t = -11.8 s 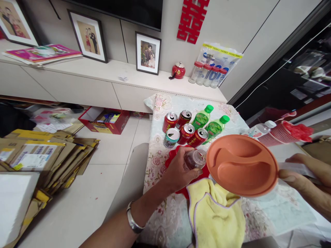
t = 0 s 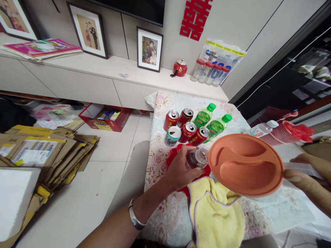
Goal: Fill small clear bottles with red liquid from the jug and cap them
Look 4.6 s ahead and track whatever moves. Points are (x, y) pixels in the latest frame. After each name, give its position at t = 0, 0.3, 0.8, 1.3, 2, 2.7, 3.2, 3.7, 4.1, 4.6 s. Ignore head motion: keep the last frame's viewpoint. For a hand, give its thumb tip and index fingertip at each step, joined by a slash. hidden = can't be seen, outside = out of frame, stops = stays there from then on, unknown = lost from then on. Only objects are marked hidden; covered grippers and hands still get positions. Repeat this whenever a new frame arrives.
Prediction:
clear jug with orange lid: (246, 167) (247, 167) (260, 166) (275, 154) (249, 152) stops
white bottle cap: hidden hidden hidden hidden hidden (242, 190) (239, 189) (233, 191) (225, 177) (220, 164)
right hand: (282, 178)/(282, 166) (281, 177)/(281, 175) (280, 165)/(279, 176) (300, 158)/(300, 178) (264, 157)/(255, 160) (245, 186)/(244, 180) (233, 184)/(236, 183) (228, 193)/(227, 183) (221, 179)/(223, 169) (216, 167)/(220, 155)

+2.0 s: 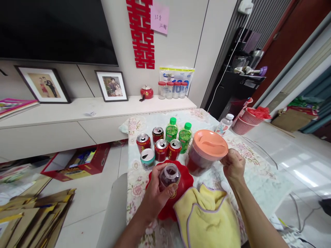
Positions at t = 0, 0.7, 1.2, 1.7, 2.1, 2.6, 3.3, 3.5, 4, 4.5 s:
white bottle cap: hidden (227, 186) (225, 186) (208, 194) (192, 185) (181, 174) (164, 174) (165, 173) (166, 173) (168, 171)
left hand: (176, 181)/(169, 168) (175, 181)/(168, 167) (175, 181)/(167, 167) (177, 184)/(167, 167) (177, 193)/(167, 165) (180, 187)/(171, 166) stops
right hand: (227, 149)/(224, 153) (226, 182)/(227, 175) (219, 184)/(223, 180) (205, 199)/(204, 187) (190, 188)/(191, 177) (181, 178)/(182, 164) (168, 173)/(161, 169) (166, 172)/(163, 168) (172, 171)/(166, 175) (169, 176)/(162, 161)

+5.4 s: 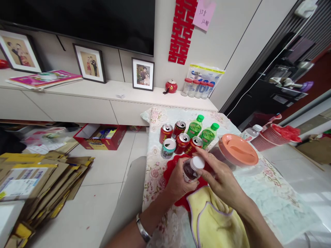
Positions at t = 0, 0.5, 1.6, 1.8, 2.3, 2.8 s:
yellow towel with purple trim: (216, 220) (216, 220) (216, 220) (226, 235) (239, 213) (217, 190)
right hand: (199, 167)/(196, 148) (192, 171)/(188, 153) (213, 192)/(214, 188) (213, 199)/(212, 202) (219, 175)/(215, 162) (206, 157)/(198, 165)

